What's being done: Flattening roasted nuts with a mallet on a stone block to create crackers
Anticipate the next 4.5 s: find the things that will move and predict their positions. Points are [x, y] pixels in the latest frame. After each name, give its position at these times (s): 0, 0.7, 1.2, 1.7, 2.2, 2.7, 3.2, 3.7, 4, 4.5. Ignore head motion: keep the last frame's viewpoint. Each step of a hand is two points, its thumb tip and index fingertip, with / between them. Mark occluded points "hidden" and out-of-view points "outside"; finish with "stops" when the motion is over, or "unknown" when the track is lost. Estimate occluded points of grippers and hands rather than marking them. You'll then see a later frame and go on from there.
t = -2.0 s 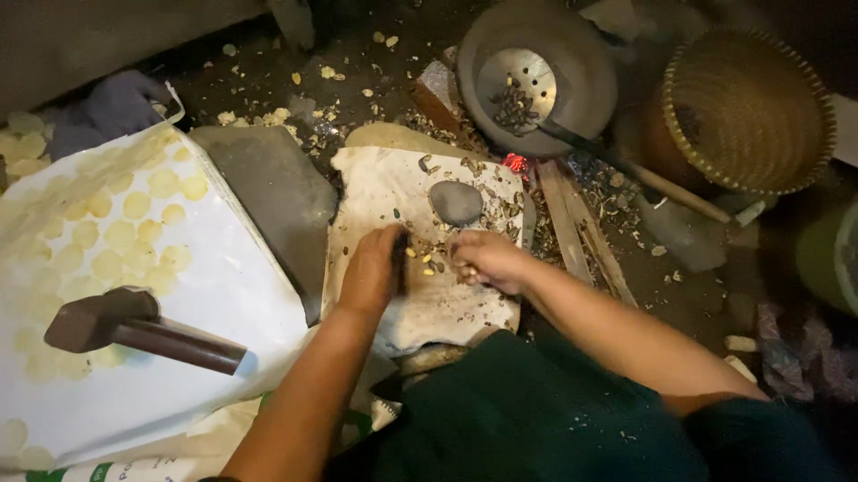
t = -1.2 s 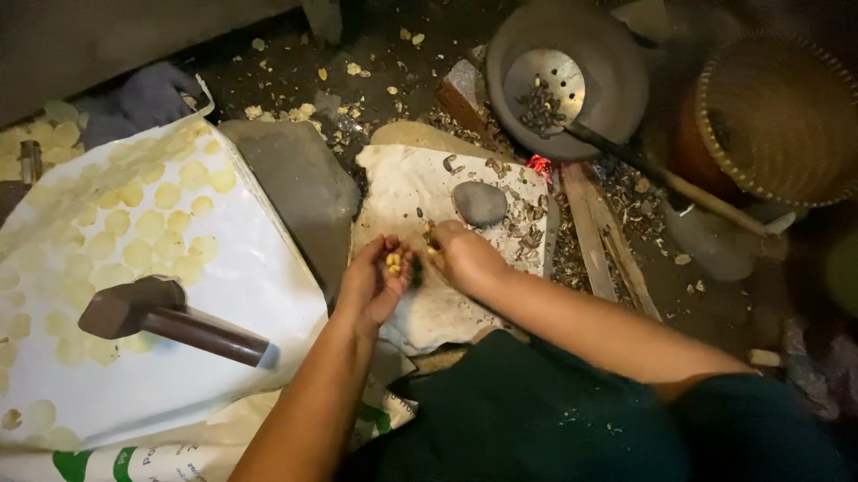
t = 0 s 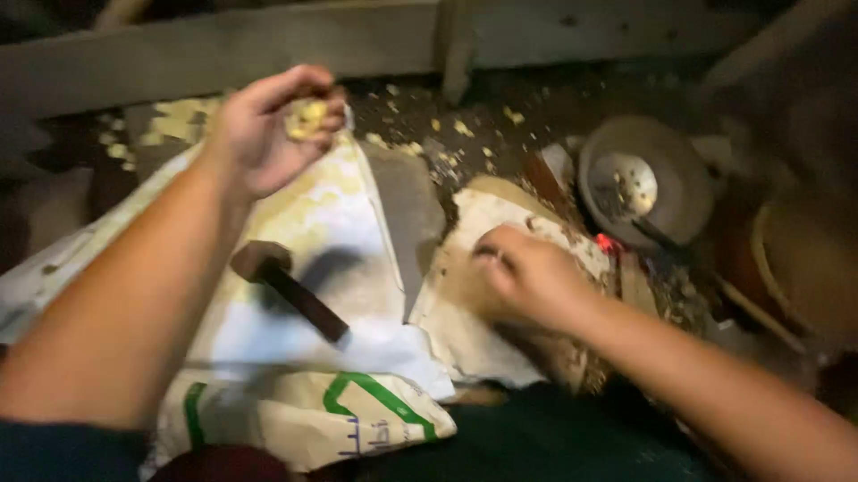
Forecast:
dark square-headed mallet: [282, 281] [384, 270] [409, 145] [375, 179] [366, 175] [353, 203] [352, 206] [355, 249] [346, 220] [346, 222]
handful of yellow nut kernels: [307, 119] [260, 221] [242, 260] stops
left hand: [292, 82]/[317, 91] [265, 252]/[268, 243] [363, 208]/[350, 176] [270, 271]/[269, 260] [332, 229]/[330, 204] [260, 239]/[243, 226] [264, 245]/[261, 243] [305, 242]/[305, 235] [234, 252]/[232, 244] [320, 266]/[312, 259]
right hand: [489, 270]/[479, 258] [378, 294]/[402, 286] [392, 187]/[399, 194] [369, 201]/[398, 195] [364, 205]/[386, 205] [355, 229]/[380, 218] [357, 231]/[384, 222] [369, 270]/[388, 261] [352, 248]/[378, 241] [351, 253]/[377, 255]

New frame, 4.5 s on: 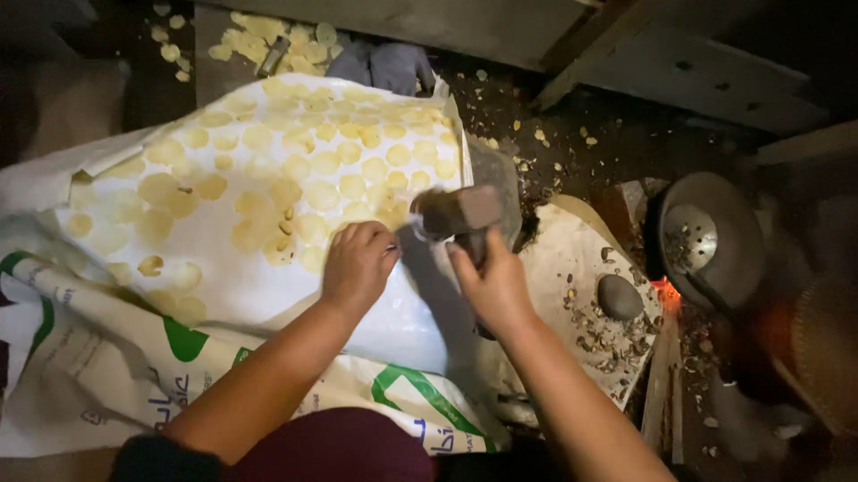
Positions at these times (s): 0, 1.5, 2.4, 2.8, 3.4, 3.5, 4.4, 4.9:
dark square-headed mallet: [461, 218] [407, 259] [443, 271] [393, 269] [431, 287] [454, 283] [490, 205] [469, 231]
left hand: [396, 253]/[391, 244] [336, 244]/[325, 214] [370, 284]/[371, 276] [287, 255]/[287, 243] [299, 234]/[305, 228] [346, 223]/[351, 217] [332, 216]/[295, 175] [333, 219]/[297, 176]
right hand: [452, 252]/[475, 260] [405, 291]/[429, 280] [429, 295]/[429, 292] [398, 305]/[424, 289] [427, 313]/[452, 303] [449, 309]/[472, 309] [477, 238]/[500, 239] [463, 254]/[485, 259]

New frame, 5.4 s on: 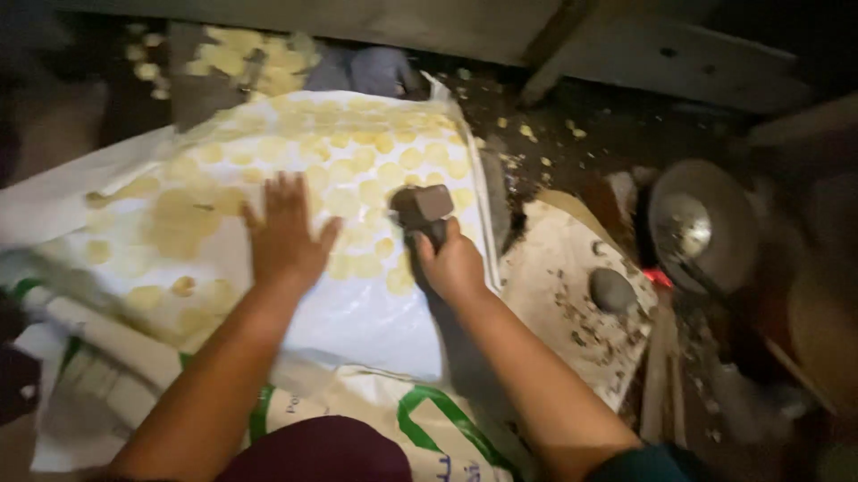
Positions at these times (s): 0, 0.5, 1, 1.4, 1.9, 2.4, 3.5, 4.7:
dark square-headed mallet: [426, 214] [429, 227] [429, 227] [420, 224] [448, 235] [549, 195] [414, 222] [415, 236]
long-handled perforated metal ladle: [713, 288] [713, 288] [713, 288] [713, 288] [713, 288] [713, 288] [713, 288] [737, 295]
left hand: [336, 217]/[298, 173] [353, 288]/[327, 235] [371, 305]/[374, 279] [398, 293]/[416, 294] [331, 243]/[342, 238] [459, 214]/[459, 208] [276, 215]/[224, 167] [596, 390]/[612, 352]
right hand: [421, 235]/[446, 226] [609, 316]/[618, 318] [560, 288]/[568, 285] [426, 297]/[438, 282] [440, 258]/[461, 261] [527, 222]/[544, 232] [415, 247]/[440, 227] [759, 329]/[773, 326]

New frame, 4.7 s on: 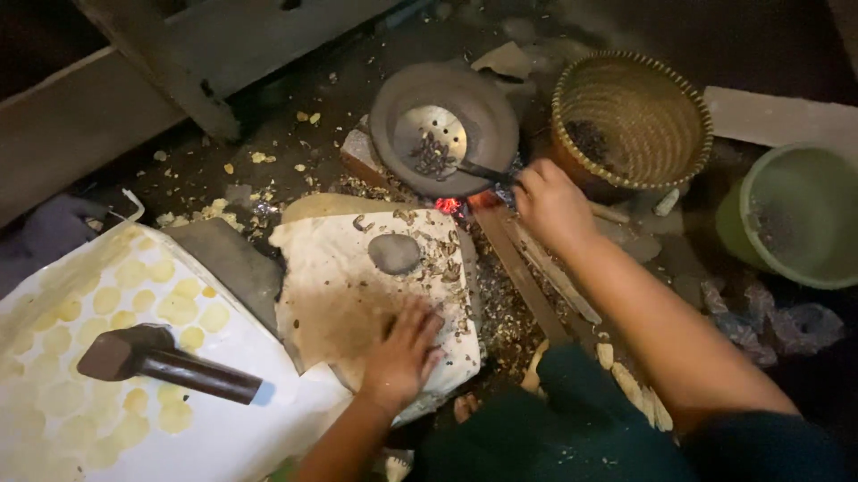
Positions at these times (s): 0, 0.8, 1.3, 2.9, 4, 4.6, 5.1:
round grey stone: [394, 253] [394, 253] [394, 253] [408, 290] [400, 274] [426, 277] [409, 274]
handful of roasted nuts: hidden hidden hidden [360, 335] [360, 335] [388, 317] [373, 327]
left hand: [440, 347]/[431, 304] [404, 321]/[377, 287] [409, 344]/[346, 297] [285, 397]/[279, 375] unknown
right hand: [510, 196]/[517, 185] [431, 167]/[432, 159] [375, 318]/[363, 316] [399, 299]/[410, 277] [400, 291]/[399, 263] [427, 296]/[415, 266] [409, 291]/[403, 260]

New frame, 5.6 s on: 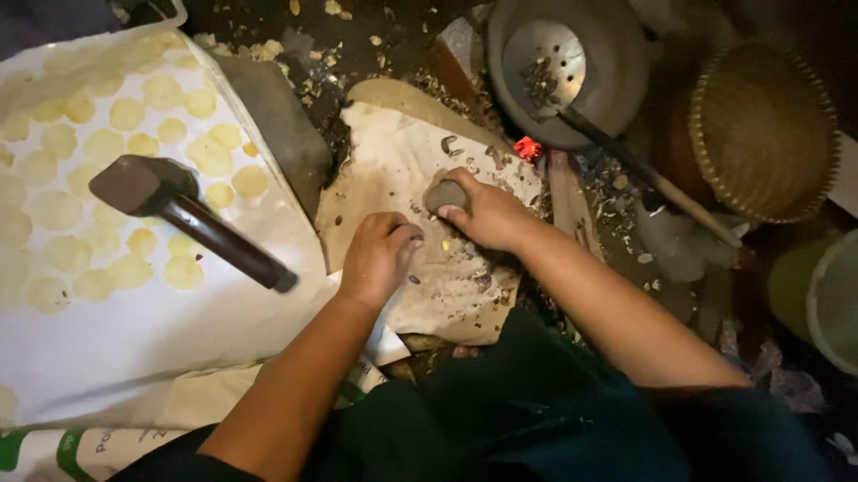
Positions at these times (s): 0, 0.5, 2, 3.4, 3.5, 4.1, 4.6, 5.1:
round grey stone: [446, 198] [448, 209] [442, 204] [431, 206] [411, 202] [413, 205] [404, 211] [420, 197]
handful of roasted nuts: hidden hidden [399, 220] [434, 229] stops
left hand: [415, 245]/[420, 236] [425, 231]/[418, 214] [407, 224]/[402, 201] [371, 236]/[373, 220] [374, 249]/[373, 228] [386, 215]/[387, 207] [383, 214]/[380, 197] [417, 274]/[417, 265]
right hand: [446, 214]/[444, 182] [448, 234]/[446, 196] [438, 211]/[446, 184] [430, 226]/[427, 190] [417, 226]/[412, 188] [417, 226]/[412, 189] [409, 224]/[403, 188] [424, 214]/[422, 178]

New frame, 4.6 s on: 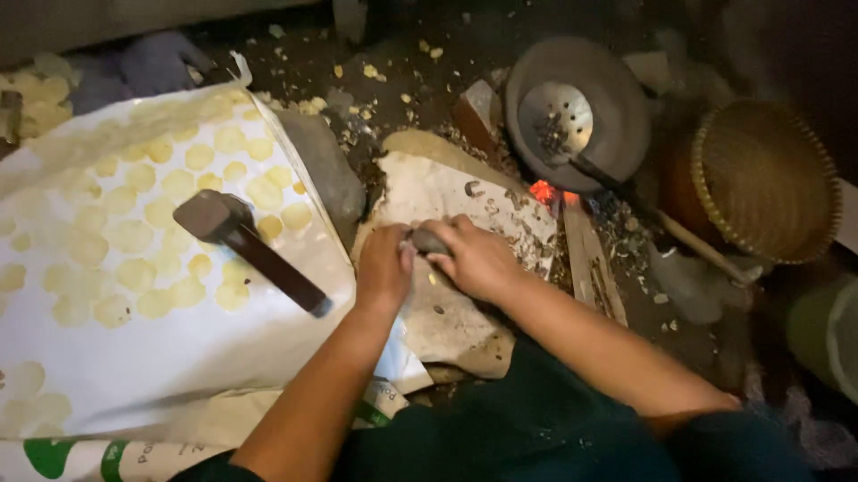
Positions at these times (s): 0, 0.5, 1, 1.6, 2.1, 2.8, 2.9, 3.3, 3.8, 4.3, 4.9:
round grey stone: [430, 241] [443, 229] [503, 234] [500, 235] [492, 214] [511, 225] [505, 240] [513, 238] stops
handful of roasted nuts: [459, 257] [459, 257] [459, 257] [459, 257] [459, 257] [459, 257] [459, 257] [459, 257] [454, 260] [437, 275] [383, 255]
left hand: [410, 244]/[408, 229] [442, 299]/[442, 291] [463, 324]/[464, 310] [468, 239]/[460, 225] [464, 268]/[442, 224] [437, 261]/[436, 227] [432, 260]/[437, 225] [409, 254]/[416, 224] [431, 292]/[435, 275] [414, 244]/[431, 253] [376, 225]/[384, 230]
right hand: [435, 252]/[430, 220] [449, 244]/[447, 212] [505, 247]/[513, 220] [504, 249]/[510, 221] [487, 228]/[498, 200] [504, 249]/[515, 214] [499, 258]/[502, 224] [463, 223]/[464, 229] [470, 258]/[468, 248] [459, 259]/[447, 248] [457, 266]/[452, 257]

